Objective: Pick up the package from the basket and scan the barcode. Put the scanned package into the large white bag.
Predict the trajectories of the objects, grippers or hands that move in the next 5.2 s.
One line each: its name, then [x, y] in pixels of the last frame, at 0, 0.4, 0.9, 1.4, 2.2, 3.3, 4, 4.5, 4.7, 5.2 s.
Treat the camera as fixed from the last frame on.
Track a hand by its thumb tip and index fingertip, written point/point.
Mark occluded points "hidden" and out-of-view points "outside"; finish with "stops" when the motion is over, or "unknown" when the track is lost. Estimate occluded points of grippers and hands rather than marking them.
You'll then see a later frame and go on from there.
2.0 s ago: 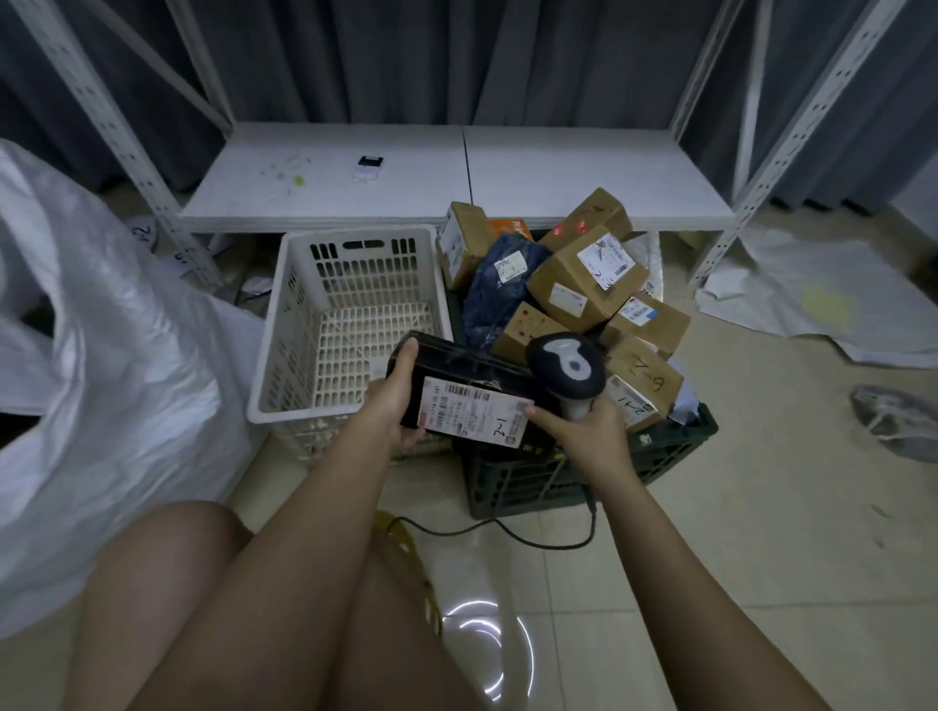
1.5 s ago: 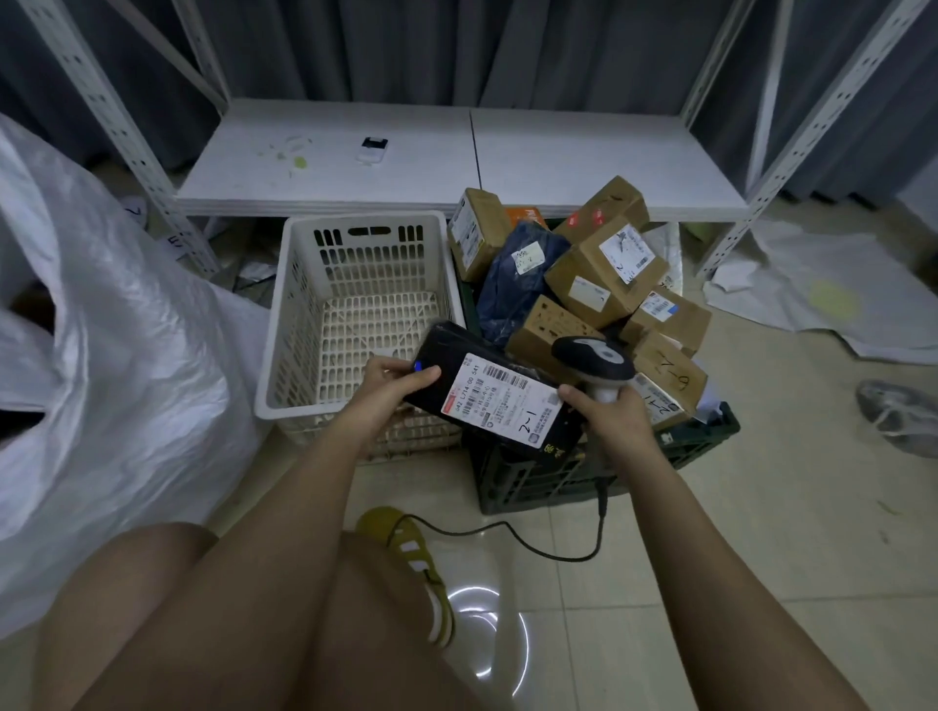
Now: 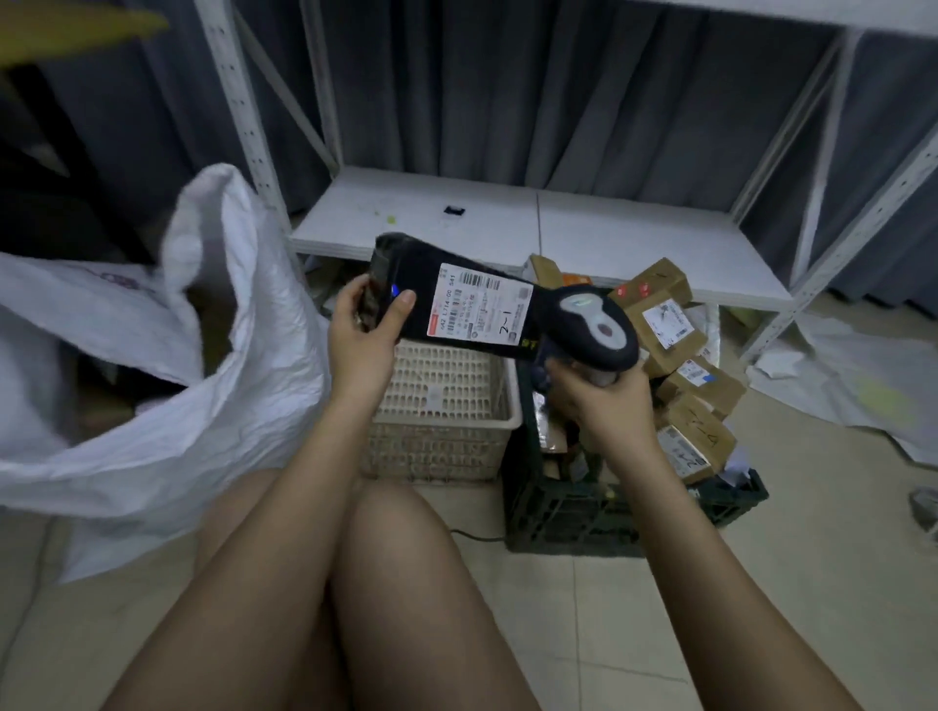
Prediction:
handheld barcode scanner: [589, 334] [353, 202] [228, 202] [242, 213] [293, 188] [294, 193] [324, 206] [372, 243] [446, 287] [656, 405]
black package with white label: [457, 301] outside outside [114, 262] [57, 184] [2, 246] [173, 266] [173, 266] hidden hidden
large white woven sack: [169, 374] [169, 374] [209, 392] [180, 403] [150, 381] [131, 390] [170, 379] [252, 370] stops
left hand: [408, 293]/[377, 276] outside outside [137, 247]/[87, 212] [101, 208]/[32, 170] [54, 213]/[14, 177] [182, 288]/[184, 295] [211, 277]/[223, 272] [297, 278]/[305, 271] [538, 368]/[533, 368]
right hand: [550, 364]/[568, 337] [309, 241]/[348, 215] [188, 235]/[239, 222] [200, 238]/[242, 225] [279, 235]/[292, 233] [277, 239]/[287, 226] [308, 248]/[316, 243] [351, 274]/[365, 266] [432, 315]/[443, 302] [633, 417]/[648, 408]

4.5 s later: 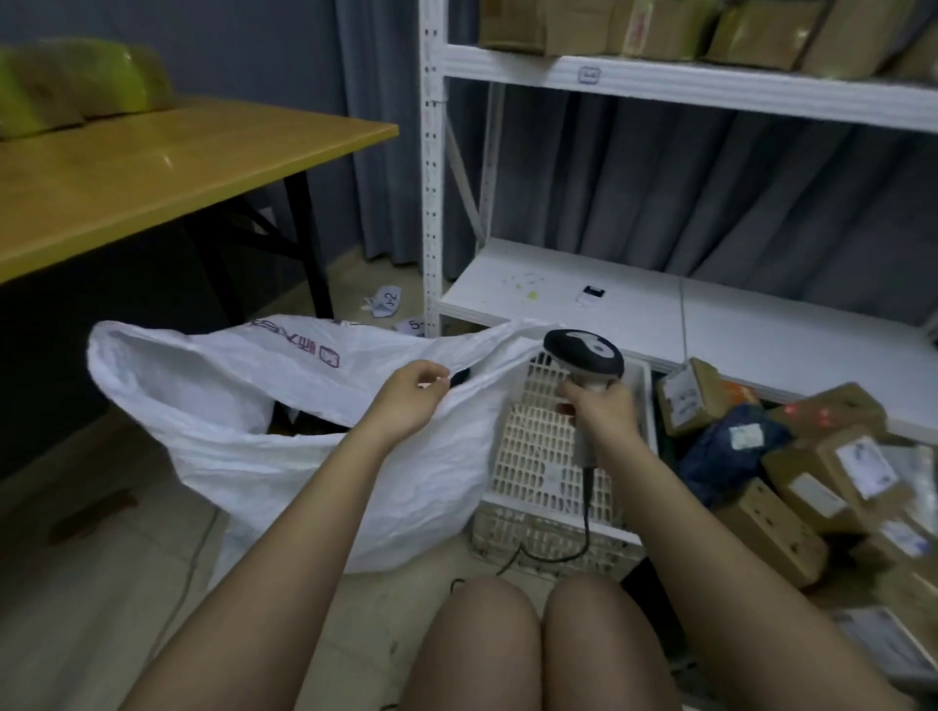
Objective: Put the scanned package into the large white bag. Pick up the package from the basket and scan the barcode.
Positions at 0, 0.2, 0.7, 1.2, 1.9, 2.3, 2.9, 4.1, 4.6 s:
handheld barcode scanner: [585, 361] [659, 420] [907, 609] [900, 602] [844, 577] [813, 582] [821, 607] [809, 571] [793, 591]
small printed cardboard box: [772, 532] [772, 532] [772, 532] [785, 541] [745, 578] [724, 578] [724, 591] [684, 523] [685, 531]
left hand: [444, 375]/[449, 369] [521, 390]/[523, 381] [738, 518]/[725, 512] [774, 516]/[719, 506] [703, 595]/[727, 525] [740, 548]/[684, 519] [719, 562]/[682, 557] [692, 538]/[653, 503] [687, 539]/[658, 503]
right hand: [561, 388]/[572, 380] [642, 447]/[649, 431] [874, 617]/[890, 606] [873, 614]/[902, 604] [809, 576]/[835, 573] [782, 589]/[816, 580] [785, 605]/[815, 606] [783, 589]/[793, 576] [754, 607]/[782, 585]

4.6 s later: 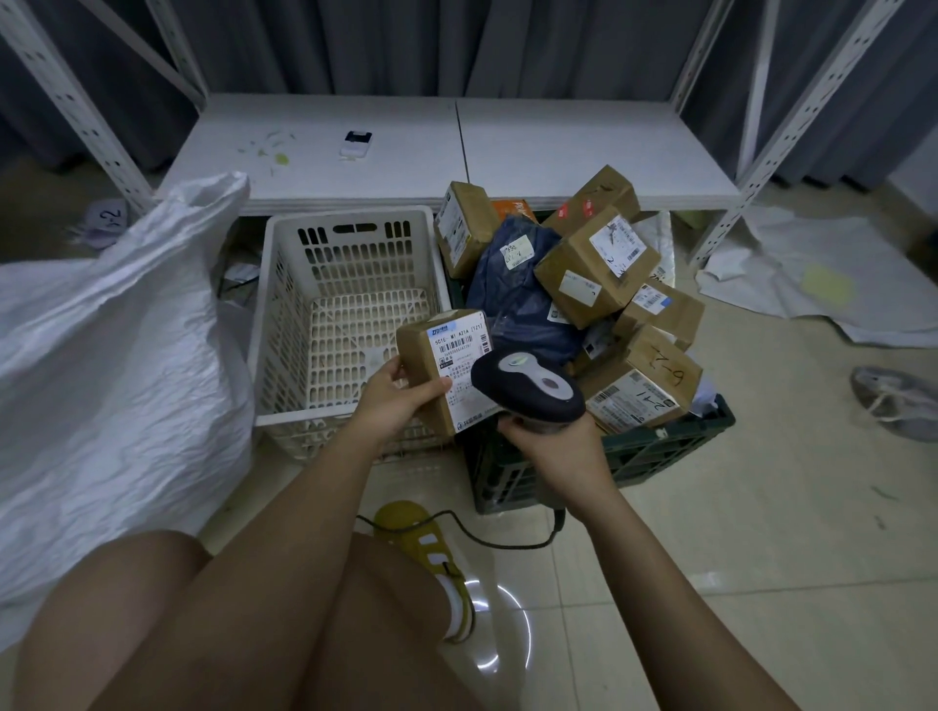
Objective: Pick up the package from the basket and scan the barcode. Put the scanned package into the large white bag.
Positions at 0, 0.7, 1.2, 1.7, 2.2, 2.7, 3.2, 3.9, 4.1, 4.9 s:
handheld barcode scanner: [529, 390] [268, 206] [22, 256] [77, 251] [486, 290] [757, 373] [690, 367] [558, 344] [559, 349] [562, 414]
small printed cardboard box: [448, 371] outside outside hidden hidden hidden hidden hidden hidden hidden
cardboard box marked 6-2 and 2-41: [642, 383] [642, 383] [642, 383] [642, 383] [642, 383] [644, 382] [590, 373] [495, 396] [497, 395] [464, 352]
large white woven sack: [117, 396] [117, 396] outside outside [141, 381] stops
left hand: [446, 379]/[421, 353] outside outside outside [326, 299]/[325, 277] [625, 353]/[604, 344] [591, 343]/[571, 327] [475, 390]/[456, 373] [492, 415]/[486, 423] [481, 408]/[433, 371]
right hand: [500, 421]/[518, 389] [222, 271]/[267, 243] outside/[63, 279] [41, 312]/[93, 284] [460, 321]/[469, 317] [713, 370]/[718, 378] [650, 364]/[662, 372] [522, 363]/[542, 363] [528, 365]/[551, 363] [532, 445]/[546, 430]

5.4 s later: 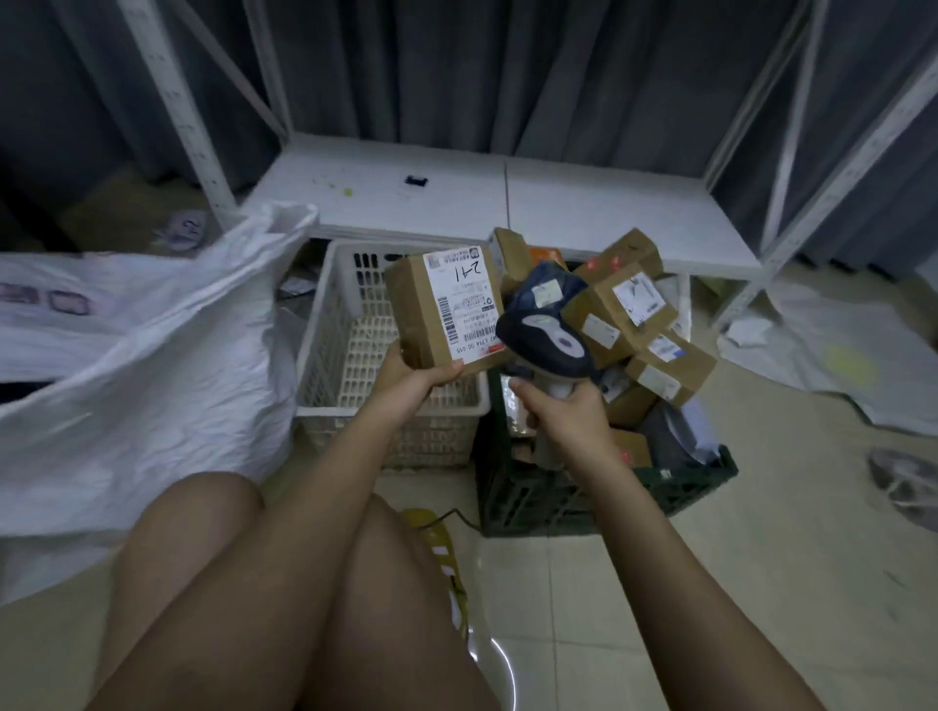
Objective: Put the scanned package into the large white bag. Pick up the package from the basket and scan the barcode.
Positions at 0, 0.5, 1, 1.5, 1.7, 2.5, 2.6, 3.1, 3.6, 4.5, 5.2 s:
handheld barcode scanner: [547, 352] [229, 225] [223, 261] [322, 267] [444, 303] [674, 330] [668, 327] [630, 375] [574, 419] [553, 393] [360, 223]
cardboard box marked 6-2 and 2-41: [447, 309] outside [36, 413] [90, 413] [110, 413] stops
cardboard box marked 2-3: [620, 314] [620, 314] [620, 314] [620, 314] [620, 314] [615, 312] [615, 312] [546, 367] [496, 431] [492, 384] [81, 169]
left hand: [462, 366]/[432, 338] outside [34, 437]/[35, 369] [118, 308]/[121, 278] [300, 290]/[299, 262] [612, 292]/[569, 288] [610, 291]/[575, 293] [520, 372]/[503, 368] [471, 406]/[482, 437] [474, 390]/[440, 362] [61, 210]/outside
right hand: [513, 379]/[525, 376] [204, 271]/[226, 266] [204, 297]/[220, 300] [307, 301]/[316, 302] [435, 333]/[440, 335] [646, 339]/[655, 338] [641, 338]/[651, 338] [589, 375]/[613, 374] [522, 442]/[564, 420] [519, 422]/[534, 413] [323, 265]/[342, 267]

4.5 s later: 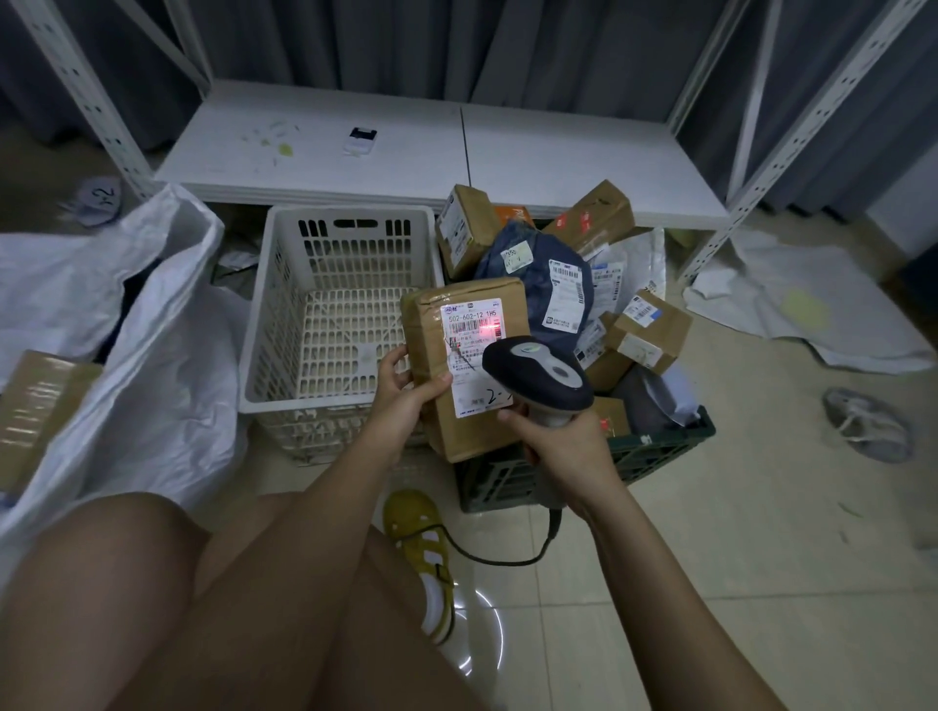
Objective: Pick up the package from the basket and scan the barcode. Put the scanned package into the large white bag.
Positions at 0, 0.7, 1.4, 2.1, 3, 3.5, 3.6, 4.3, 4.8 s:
handheld barcode scanner: [539, 380] [299, 194] [94, 254] [78, 219] [64, 240] [87, 178] [93, 191] [188, 188] outside
cardboard box marked 2-3: [469, 367] outside outside [38, 473] stops
large white woven sack: [117, 359] [117, 359] [25, 435] outside [13, 481] [54, 421] [63, 422] [105, 400] [33, 336]
left hand: [450, 377]/[410, 347] outside outside outside outside outside outside outside outside
right hand: [503, 414]/[519, 404] [257, 250]/[283, 250] [126, 313]/[109, 303] [118, 282]/[101, 273] [96, 305]/[97, 301] [115, 253]/[104, 242] [127, 261]/[111, 248] [214, 252]/[199, 239] [167, 68]/[161, 40]

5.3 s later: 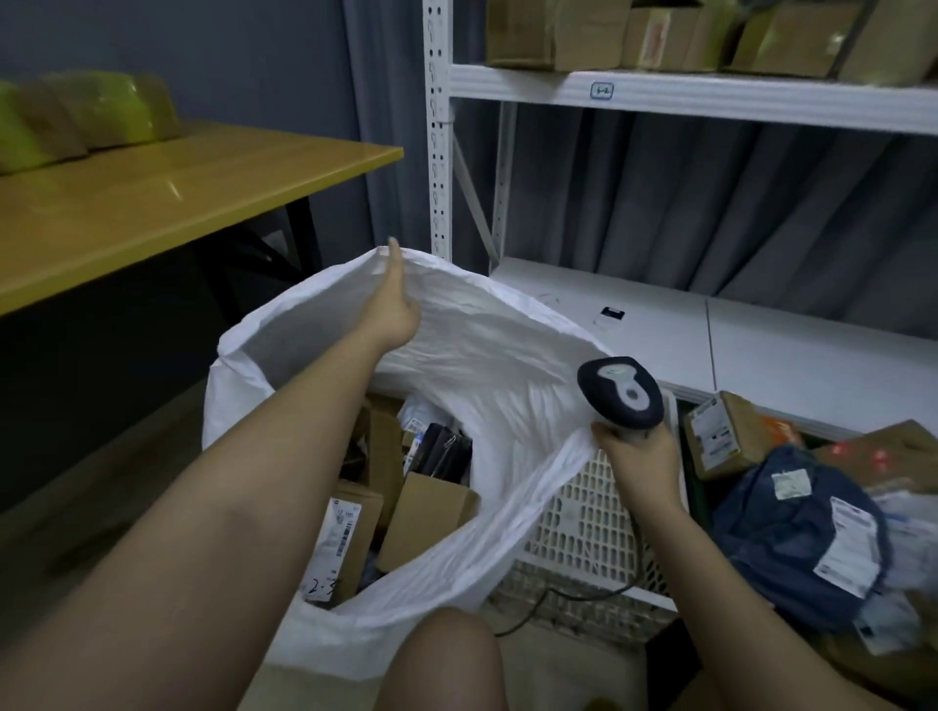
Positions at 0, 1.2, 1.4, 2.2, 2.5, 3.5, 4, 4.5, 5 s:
handheld barcode scanner: [621, 397] outside outside outside outside [742, 447] [772, 463] outside outside
dark blue soft mailer: [803, 535] [780, 524] [772, 527] [720, 510] [715, 503] [400, 353] [442, 451] [442, 451] hidden
large white woven sack: [410, 462] [400, 432] [400, 432] [400, 432] [400, 432] [400, 432] [400, 432] [400, 432] hidden
left hand: [410, 303]/[388, 236] [779, 517]/[742, 495] [784, 512]/[724, 484] [688, 506]/[687, 492] [677, 502]/[677, 489] [335, 355]/[334, 341] [459, 438]/[442, 382] [807, 509]/[814, 484] outside/[899, 602]
right hand: [598, 429]/[607, 428] outside [915, 597]/[924, 602] [907, 647]/[928, 677] [902, 651]/[930, 677] [686, 478]/[705, 508] [720, 481]/[735, 504] outside outside

